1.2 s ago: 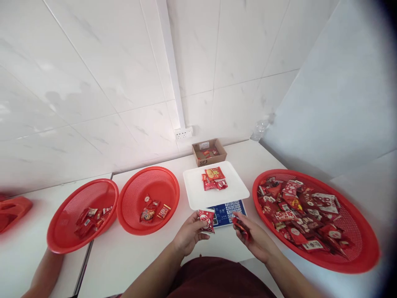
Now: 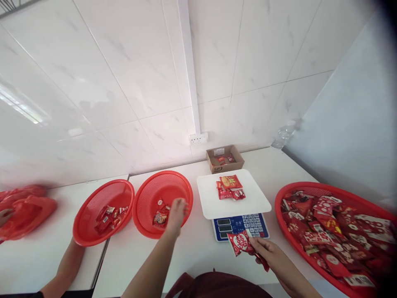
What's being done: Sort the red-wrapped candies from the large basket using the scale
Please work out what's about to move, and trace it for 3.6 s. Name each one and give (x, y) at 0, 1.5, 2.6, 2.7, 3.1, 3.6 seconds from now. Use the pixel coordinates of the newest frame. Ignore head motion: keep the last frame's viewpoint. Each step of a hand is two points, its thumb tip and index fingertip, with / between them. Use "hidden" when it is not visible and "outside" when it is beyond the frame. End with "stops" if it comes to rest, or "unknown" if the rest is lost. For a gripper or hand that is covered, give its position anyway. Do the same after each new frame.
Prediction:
red and white patterned candy packet: (240, 243) (217, 230) (227, 241) (230, 245) (234, 239) (234, 236)
dark red candy packet: (262, 260) (217, 245) hidden hidden hidden hidden
left hand: (187, 200)/(188, 201) (221, 230)/(221, 231) (240, 254)/(231, 238) (244, 264)/(236, 238) (232, 232)/(230, 237) (232, 229)/(227, 224)
right hand: (246, 234)/(247, 249) (313, 236)/(309, 232) (243, 239)/(241, 241) (229, 244)/(232, 250) (235, 228)/(241, 245) (238, 231)/(238, 248)

